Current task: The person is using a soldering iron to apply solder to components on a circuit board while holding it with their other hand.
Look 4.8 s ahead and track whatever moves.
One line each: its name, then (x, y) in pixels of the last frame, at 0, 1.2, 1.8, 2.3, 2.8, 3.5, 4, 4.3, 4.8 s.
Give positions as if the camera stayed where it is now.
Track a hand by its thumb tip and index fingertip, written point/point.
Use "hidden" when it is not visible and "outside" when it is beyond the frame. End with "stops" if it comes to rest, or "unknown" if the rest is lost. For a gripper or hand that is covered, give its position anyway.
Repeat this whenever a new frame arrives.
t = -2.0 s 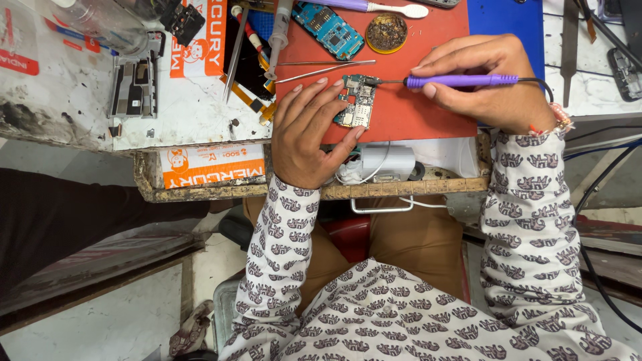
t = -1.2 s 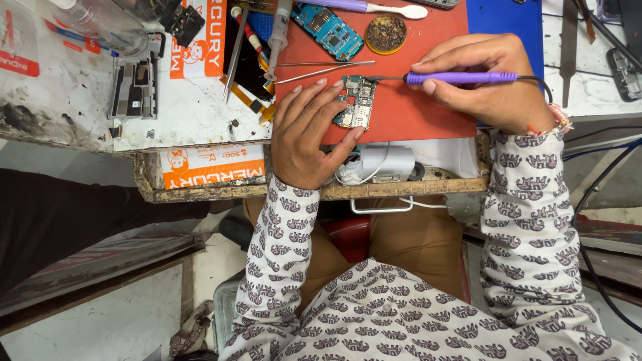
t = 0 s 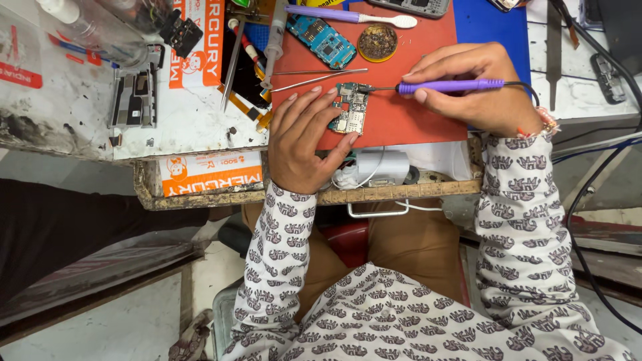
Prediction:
purple soldering iron: (445, 86) (444, 85) (446, 88) (445, 85) (432, 87) (444, 81) (444, 85) stops
small dark phone circuit board: (350, 108) (351, 108) (353, 109) (352, 107) (338, 104) (336, 98) stops
left hand: (353, 132)/(338, 111) (353, 132)/(339, 111) (354, 133)/(340, 110) (356, 135)/(342, 107) (354, 126)/(321, 98) (322, 120)/(308, 81) (312, 122)/(316, 90) (310, 121)/(313, 88) (309, 121)/(309, 85)
right hand: (419, 94)/(413, 81) (418, 94)/(410, 82) (419, 99)/(408, 89) (423, 98)/(411, 84) (409, 97)/(399, 81) (417, 92)/(410, 71) (419, 98)/(411, 86) stops

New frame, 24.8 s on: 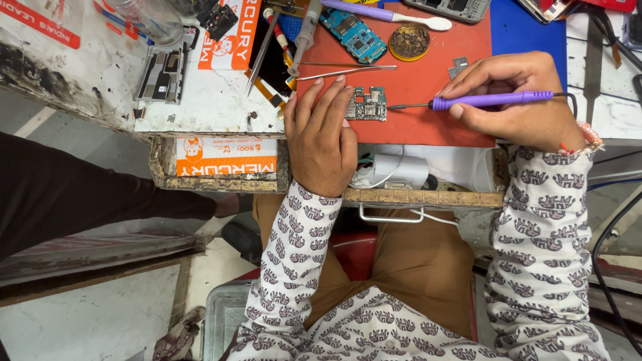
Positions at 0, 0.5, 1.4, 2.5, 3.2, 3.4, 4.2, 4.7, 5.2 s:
purple soldering iron: (485, 100) (485, 98) (520, 55) (488, 76) (492, 82) (496, 79) (497, 62) (482, 57) (476, 67)
small dark phone circuit board: (364, 104) (365, 104) (367, 102) (367, 110) (355, 118) (356, 116) (368, 101) stops
right hand: (457, 108)/(454, 99) (457, 105)/(454, 96) (485, 56)/(484, 40) (466, 77)/(460, 59) (470, 86)/(467, 62) (475, 79)/(470, 58) (469, 60)/(466, 48) (458, 59)/(454, 42) (459, 68)/(453, 51)

